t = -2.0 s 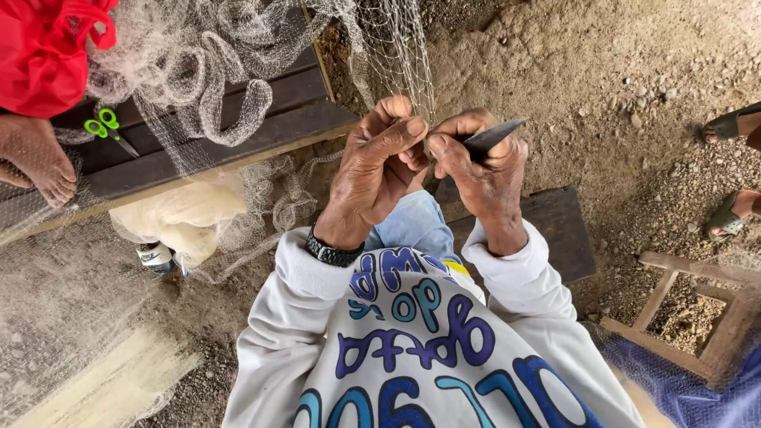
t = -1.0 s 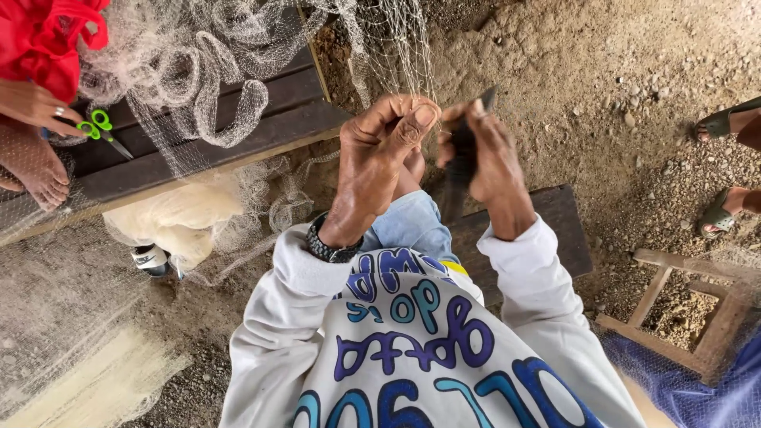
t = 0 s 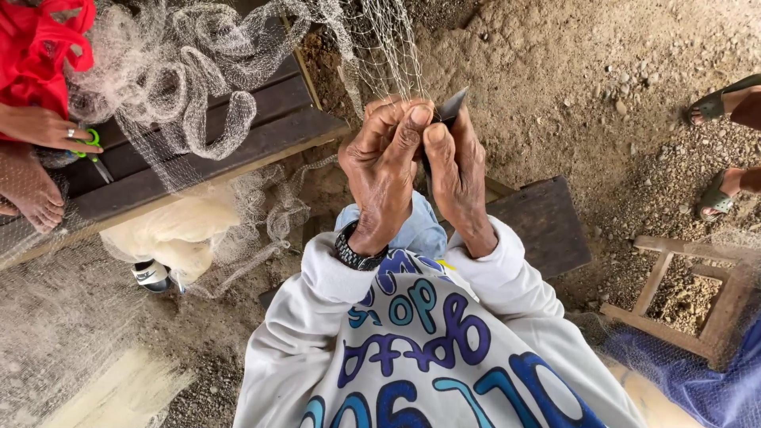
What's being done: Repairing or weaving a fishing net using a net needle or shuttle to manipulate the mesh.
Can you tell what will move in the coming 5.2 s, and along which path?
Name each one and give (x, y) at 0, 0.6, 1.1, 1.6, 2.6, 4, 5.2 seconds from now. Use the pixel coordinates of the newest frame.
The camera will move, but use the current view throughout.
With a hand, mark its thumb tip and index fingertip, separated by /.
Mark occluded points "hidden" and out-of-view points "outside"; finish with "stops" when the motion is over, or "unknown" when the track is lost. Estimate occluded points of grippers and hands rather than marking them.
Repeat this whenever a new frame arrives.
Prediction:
dark-bladed knife: (438, 121) (436, 150) (436, 152) (436, 155) (436, 159) (463, 125) (434, 163)
left hand: (420, 109)/(421, 105) (420, 109)/(422, 109) (418, 113)/(426, 111) (417, 120)/(424, 117) (418, 120)/(427, 118) (407, 124)/(411, 128) (418, 105)/(422, 109)
right hand: (439, 131)/(456, 87) (455, 131)/(437, 118) (456, 137)/(434, 146) (460, 137)/(438, 147) (462, 137)/(442, 152) (433, 113)/(430, 115) (433, 135)/(426, 137)

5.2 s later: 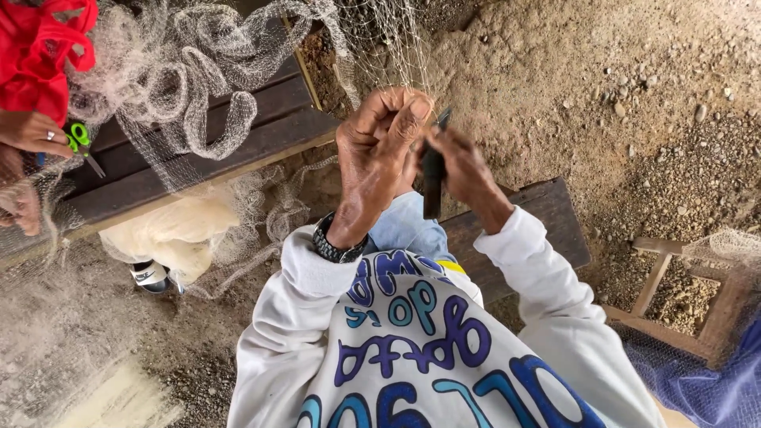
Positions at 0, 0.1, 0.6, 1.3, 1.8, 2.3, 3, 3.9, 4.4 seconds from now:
dark-bladed knife: (434, 163) (432, 179) (456, 134) (445, 150) (445, 152) (444, 155) (442, 158) (456, 136) (477, 132)
left hand: (419, 104)/(423, 108) (418, 111)/(421, 113) (430, 114)/(430, 111) (435, 116)/(438, 119) (435, 123)/(437, 117) (433, 120)/(435, 117) (439, 123)/(442, 121) (411, 120)/(418, 118) (406, 106)/(421, 108)
right hand: (433, 135)/(426, 137) (413, 156)/(412, 159) (459, 144)/(458, 110) (458, 136)/(445, 147) (459, 133)/(442, 155) (453, 134)/(427, 152) (457, 141)/(432, 160) (455, 113)/(438, 106) (446, 124)/(442, 128)

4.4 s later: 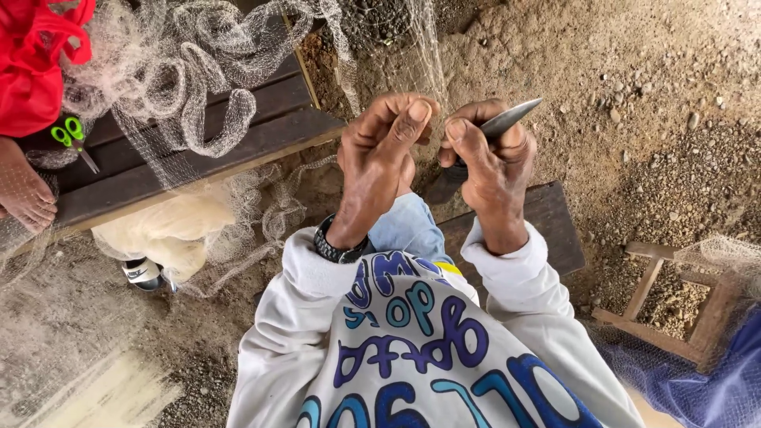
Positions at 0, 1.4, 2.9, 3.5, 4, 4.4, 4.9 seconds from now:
dark-bladed knife: (485, 134) (460, 129) (455, 154) (494, 162) (473, 154) (481, 152) (485, 145)
left hand: (417, 107)/(431, 109) (452, 121)/(446, 109) (448, 123)/(444, 137) (438, 123)/(440, 129) (437, 123)/(440, 127) (426, 111)/(430, 117) (432, 98)/(440, 99)
right hand: (455, 125)/(450, 130) (440, 135)/(460, 106) (478, 144)/(457, 138) (506, 140)/(469, 147) (453, 117)/(444, 102) (463, 110)/(460, 113) (460, 118)/(457, 127)

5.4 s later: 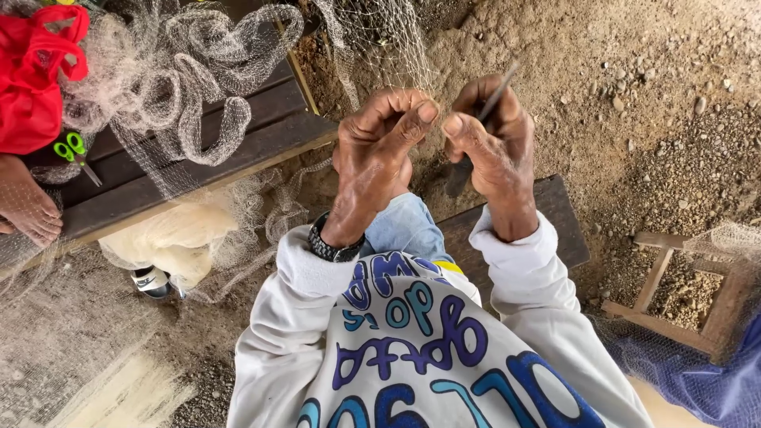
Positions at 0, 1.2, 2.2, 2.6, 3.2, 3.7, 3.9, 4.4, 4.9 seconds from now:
dark-bladed knife: (478, 128) (439, 148) (442, 154) (442, 157) (446, 160) (458, 154) (450, 138) (456, 125) (465, 127)
white mesh fishing net: (397, 45) (387, 56) (388, 59) (387, 60) (393, 64) (376, 61) (370, 61) (375, 64) (380, 61)
left hand: (429, 116)/(429, 113) (425, 120)/(427, 114) (425, 127)/(430, 122) (424, 131)/(430, 127) (429, 135)/(435, 128) (434, 141)/(436, 132) (410, 136)/(414, 132) (398, 137)/(398, 134) (393, 125)/(395, 129)
right hand: (448, 122)/(458, 115) (450, 146)/(443, 118) (454, 132)/(431, 146) (454, 140)/(434, 152) (466, 140)/(440, 163) (471, 112)/(438, 123) (446, 107)/(422, 109) (426, 111)/(433, 103) (430, 122)/(434, 125)

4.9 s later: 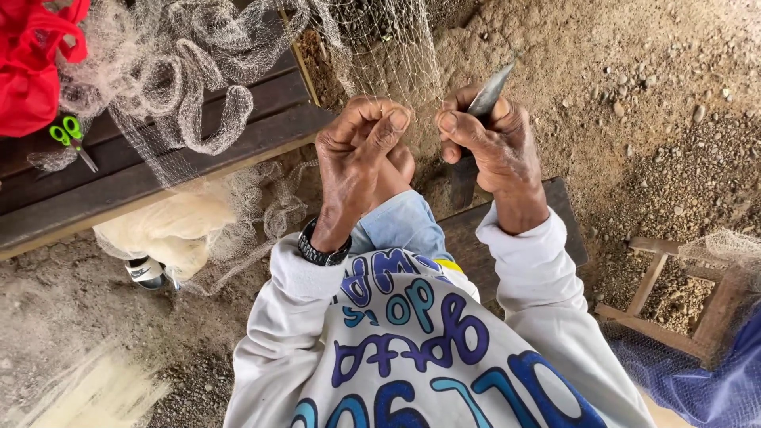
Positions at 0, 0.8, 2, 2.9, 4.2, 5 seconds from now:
dark-bladed knife: (476, 121) (473, 135) (444, 169) (447, 133) stops
left hand: (404, 115)/(406, 120) (433, 121)/(431, 127) (421, 131)/(428, 128) (437, 131)/(443, 129) (430, 129)/(439, 133) (430, 130)/(439, 131)
right hand: (441, 115)/(443, 118) (433, 133)/(432, 133) (434, 147)/(423, 143) (449, 127)/(422, 148) (436, 147)/(420, 140) (436, 145)/(430, 139)

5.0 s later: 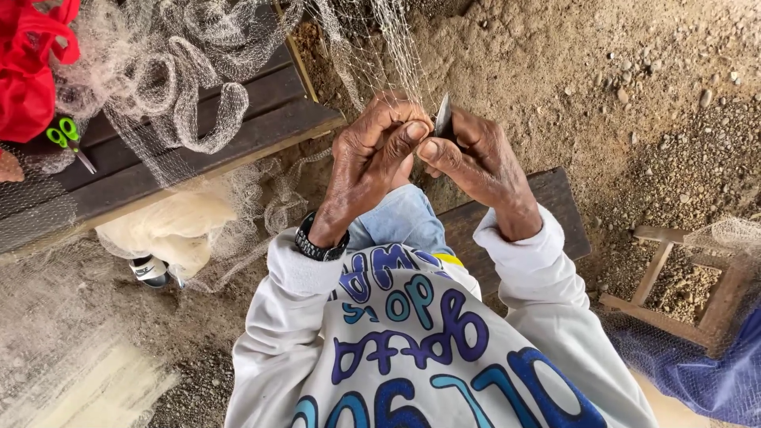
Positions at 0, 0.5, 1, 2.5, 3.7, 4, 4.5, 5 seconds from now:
dark-bladed knife: (442, 128) (443, 137) (438, 129) (444, 137) (437, 143) (436, 150) (437, 153) (438, 156)
left hand: (420, 123)/(430, 124) (409, 121)/(423, 128) (409, 123)/(420, 133) (416, 130)/(422, 140) (429, 128)/(442, 132) (424, 127)/(435, 141) stops
right hand: (429, 138)/(424, 132) (436, 156)/(436, 166) (432, 138)/(445, 162) (423, 163)/(433, 142) (431, 124)/(417, 161) (439, 125)/(425, 164) (434, 130)/(426, 168) (417, 139)/(416, 171)

